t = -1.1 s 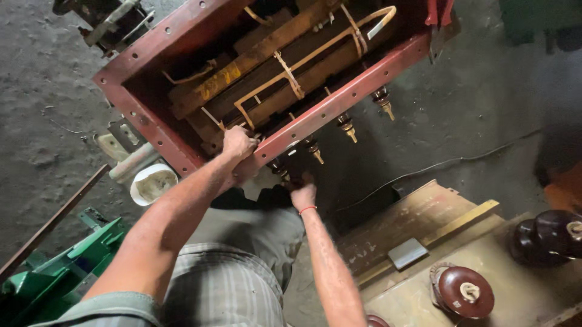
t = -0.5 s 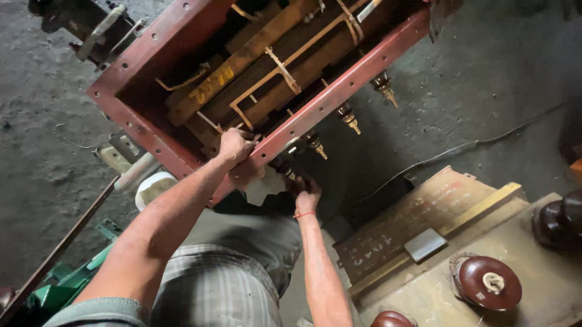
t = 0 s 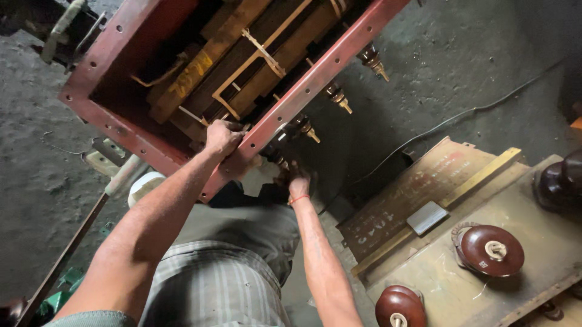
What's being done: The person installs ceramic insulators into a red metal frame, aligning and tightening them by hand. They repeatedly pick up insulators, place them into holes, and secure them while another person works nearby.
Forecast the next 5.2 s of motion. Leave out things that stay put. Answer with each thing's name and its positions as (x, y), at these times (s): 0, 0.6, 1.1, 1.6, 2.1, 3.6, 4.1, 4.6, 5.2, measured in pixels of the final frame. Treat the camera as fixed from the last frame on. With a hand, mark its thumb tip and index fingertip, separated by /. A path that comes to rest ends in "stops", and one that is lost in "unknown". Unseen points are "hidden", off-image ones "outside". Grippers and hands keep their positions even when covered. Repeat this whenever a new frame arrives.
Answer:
left hand: (254, 127)/(248, 120) (254, 124)/(244, 119) (257, 121)/(244, 121) (257, 120)/(255, 131) (255, 121)/(254, 129) (259, 120)/(252, 134) (261, 121)/(262, 132) stops

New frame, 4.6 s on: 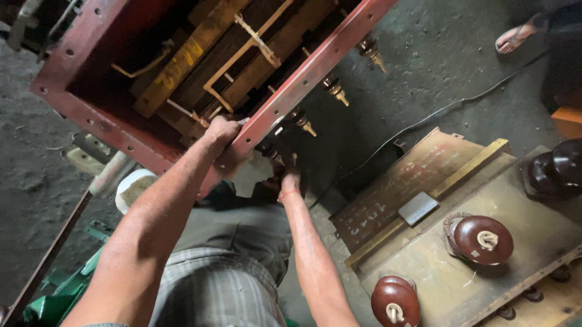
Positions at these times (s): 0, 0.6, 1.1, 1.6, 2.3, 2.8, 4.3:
dark ceramic insulator with brass stud: (269, 150) (269, 151) (270, 150) (271, 152) (270, 152) (269, 151) (273, 175)
left hand: (257, 112)/(252, 123) (259, 114)/(254, 126) (257, 115)/(253, 123) (257, 119)/(255, 130) (258, 124)/(260, 135) (261, 121)/(264, 132) (243, 134)/(232, 146)
right hand: (289, 148)/(275, 153) (289, 149)/(281, 148) (290, 150)/(283, 147) (286, 149)/(279, 143) (289, 148)/(272, 154) (286, 150)/(273, 152) (280, 184)/(280, 178)

